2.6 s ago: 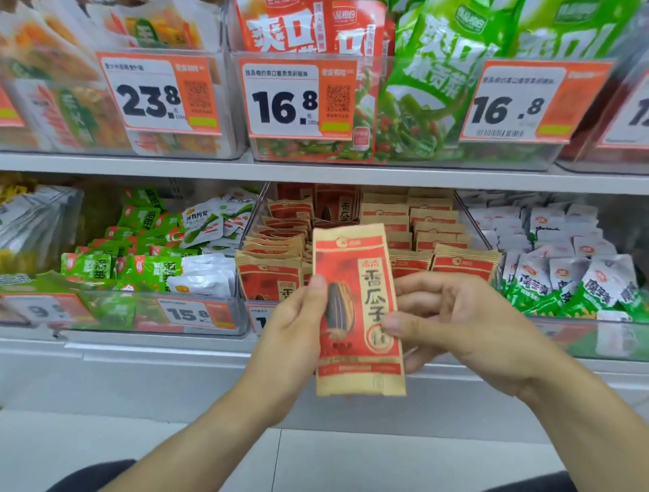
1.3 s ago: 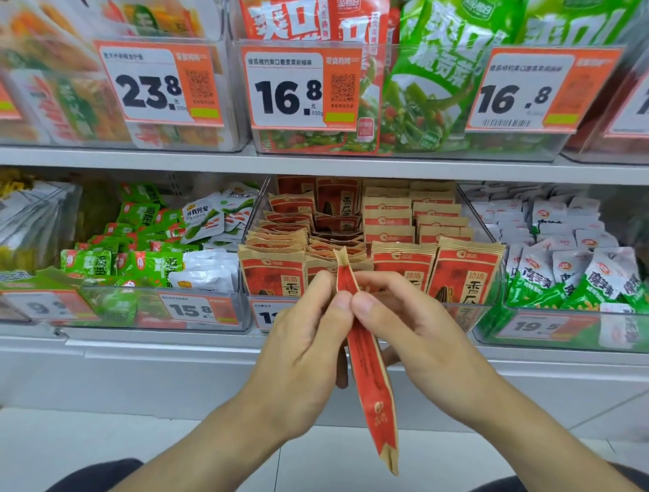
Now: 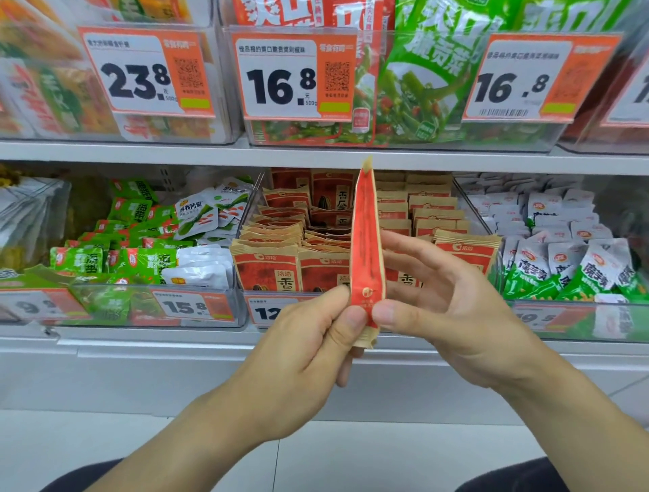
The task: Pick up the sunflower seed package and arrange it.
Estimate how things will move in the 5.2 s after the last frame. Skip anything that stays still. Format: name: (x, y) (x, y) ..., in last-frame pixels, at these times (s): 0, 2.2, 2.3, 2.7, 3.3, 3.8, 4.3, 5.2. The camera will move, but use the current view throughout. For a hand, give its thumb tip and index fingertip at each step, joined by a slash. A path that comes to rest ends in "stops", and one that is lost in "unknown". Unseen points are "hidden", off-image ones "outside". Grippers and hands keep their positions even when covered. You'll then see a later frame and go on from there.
red and tan sunflower seed packet: (366, 254) (354, 370) (347, 364) (317, 287) (348, 248) (344, 267) (355, 312) (342, 375)
right hand: (376, 319)/(371, 238) (342, 302)/(330, 279) (324, 311)/(329, 280) (327, 364)/(330, 266) (373, 309)/(361, 248) (327, 358)/(374, 242) (371, 310)/(376, 301) (358, 295)/(358, 332)

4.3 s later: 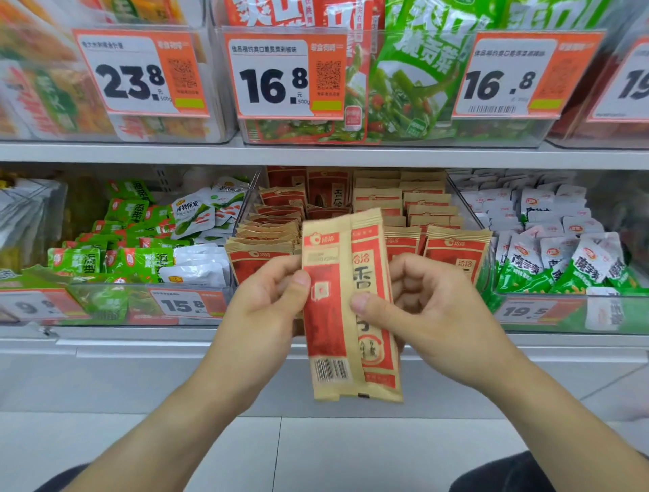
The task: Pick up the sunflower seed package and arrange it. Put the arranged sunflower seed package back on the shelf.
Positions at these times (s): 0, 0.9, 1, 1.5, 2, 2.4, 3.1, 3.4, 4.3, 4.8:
red and tan sunflower seed packet: (350, 306) (337, 368) (337, 368) (373, 303) (360, 293) (353, 302) (381, 278) (398, 216) (315, 282) (315, 282)
left hand: (307, 276)/(327, 265) (329, 290)/(336, 263) (327, 290)/(339, 269) (387, 352)/(332, 235) (370, 369)/(323, 239) (400, 365)/(360, 246) (362, 313)/(345, 277) (303, 273)/(294, 230) (309, 263)/(306, 236) (306, 267)/(306, 244)
right hand: (363, 303)/(369, 295) (352, 289)/(352, 326) (352, 291)/(353, 324) (404, 244)/(392, 259) (375, 298)/(376, 231) (373, 286)/(363, 245) (395, 307)/(385, 281) (411, 223)/(417, 191) (332, 199)/(328, 192) (330, 205)/(334, 205)

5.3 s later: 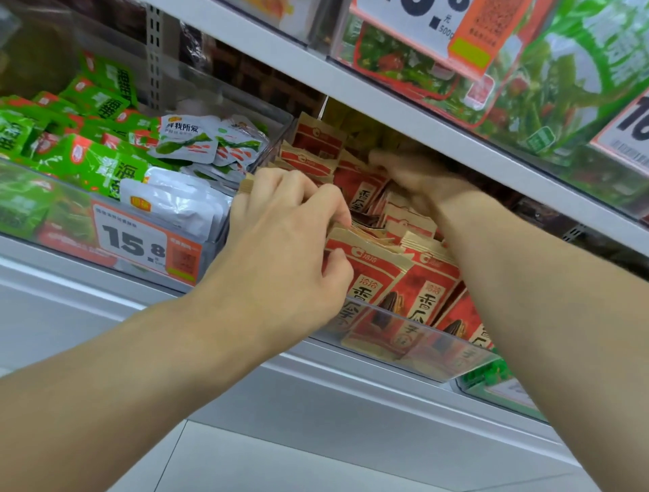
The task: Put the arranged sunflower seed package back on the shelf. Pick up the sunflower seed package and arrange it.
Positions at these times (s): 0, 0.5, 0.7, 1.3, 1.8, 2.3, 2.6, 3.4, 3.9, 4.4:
red and tan sunflower seed packet: (360, 183) (362, 193) (362, 182) (375, 183) (636, 191) (439, 365) (412, 315) (391, 319) (435, 370) (453, 399)
left hand: (344, 250)/(349, 223) (338, 247)/(341, 221) (341, 241)/(336, 200) (350, 222)/(327, 184) (548, 187)/(517, 163) (426, 279)/(423, 327) (376, 241)/(390, 277) (329, 232)/(366, 266) (458, 285)/(383, 304) (445, 295)/(459, 340)
right hand: (365, 161)/(368, 166) (368, 170)/(366, 168) (372, 178)/(373, 177) (410, 200)/(380, 181) outside (484, 263)/(436, 285) (444, 316)/(401, 320) (442, 363)/(395, 338) (454, 324)/(390, 318) (465, 312)/(394, 302)

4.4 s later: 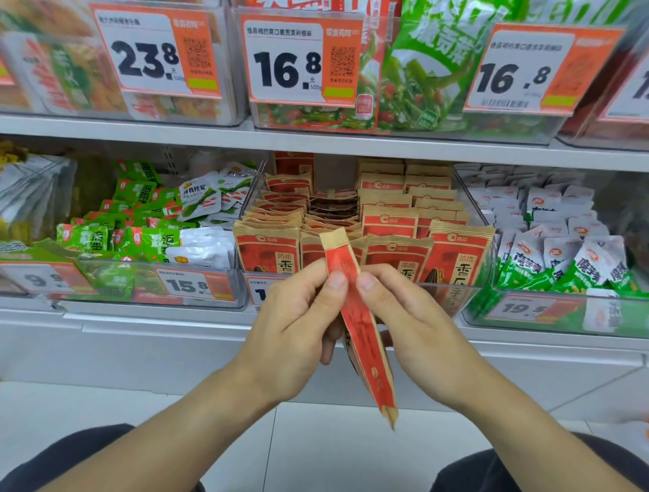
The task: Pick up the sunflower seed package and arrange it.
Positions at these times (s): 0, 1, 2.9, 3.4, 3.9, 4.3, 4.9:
red and tan sunflower seed packet: (360, 327) (380, 245) (324, 317) (346, 302) (339, 274) (341, 275) (346, 303)
left hand: (346, 268)/(369, 292) (359, 289)/(347, 317) unknown
right hand: (360, 275)/(336, 278) (367, 315)/(384, 219) (329, 351)/(324, 268) (349, 353)/(341, 248) (360, 348)/(349, 261) (365, 350)/(348, 262) (383, 275)/(376, 271)

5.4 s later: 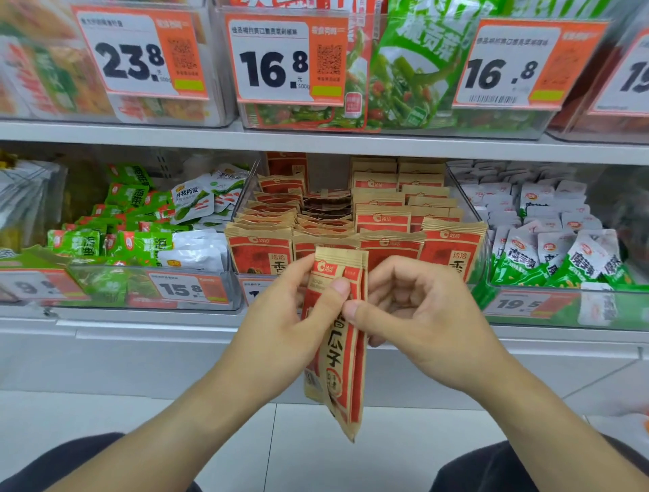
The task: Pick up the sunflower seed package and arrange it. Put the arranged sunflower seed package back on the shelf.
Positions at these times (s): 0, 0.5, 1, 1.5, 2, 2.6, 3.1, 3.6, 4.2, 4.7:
red and tan sunflower seed packet: (338, 340) (339, 351) (352, 318) (368, 279) (365, 281) (370, 288) (344, 250) (321, 224) (315, 242) (322, 257)
left hand: (348, 278)/(344, 258) (333, 285)/(345, 280) (368, 307)/(328, 232) (378, 351)/(327, 228) (364, 352)/(334, 230) (363, 331)/(372, 303) (291, 292)/(297, 232) (288, 274)/(289, 223) (294, 242)/(282, 215) (302, 243)/(306, 209)
right hand: (348, 309)/(359, 302) (343, 318)/(349, 309) (374, 279)/(376, 279) (372, 283)/(381, 224) (367, 294)/(376, 227) (383, 314)/(376, 252) (354, 251)/(356, 229) (340, 222)/(345, 196) (327, 249)/(326, 187) (328, 218)/(332, 201)

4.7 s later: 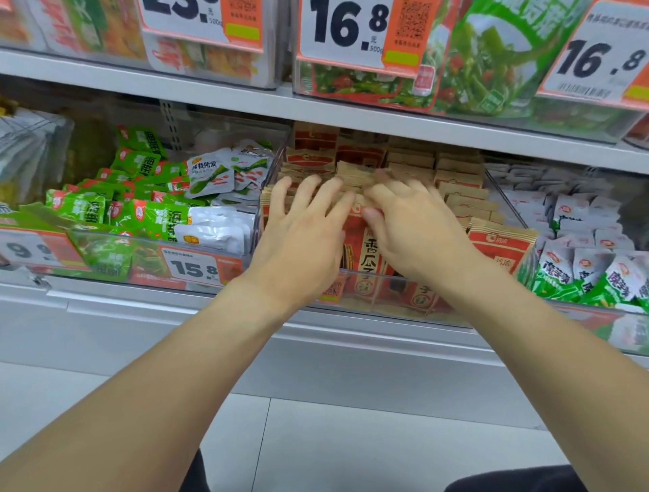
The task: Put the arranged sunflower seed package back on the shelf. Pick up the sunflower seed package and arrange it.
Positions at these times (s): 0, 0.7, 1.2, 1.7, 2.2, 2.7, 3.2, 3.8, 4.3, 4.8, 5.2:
red and tan sunflower seed packet: (362, 249) (353, 241) (353, 241) (353, 241) (353, 241) (386, 240) (391, 248) (380, 245) (419, 222) stops
red and tan sunflower seed packet: (418, 289) (418, 289) (418, 289) (418, 289) (418, 289) (418, 289) (442, 259) (450, 264) (518, 225) (460, 306) (457, 306)
left hand: (335, 232)/(342, 195) (334, 234)/(322, 209) (334, 236)/(321, 212) (344, 232)/(327, 212) (342, 230)/(324, 214) (379, 244)/(375, 203) (389, 221)/(379, 209) (392, 208)/(383, 179) (390, 232)/(409, 198) (415, 235)/(441, 257) (425, 279)/(431, 294)
right hand: (366, 207)/(369, 191) (340, 191)/(368, 130) (372, 125)/(366, 121) (372, 131)/(375, 122) (386, 157)/(384, 148) (433, 256)/(439, 232) (450, 227)/(451, 232) (452, 228)/(450, 233) (505, 189)/(506, 180) (476, 236)/(449, 254) (469, 286)/(445, 276)

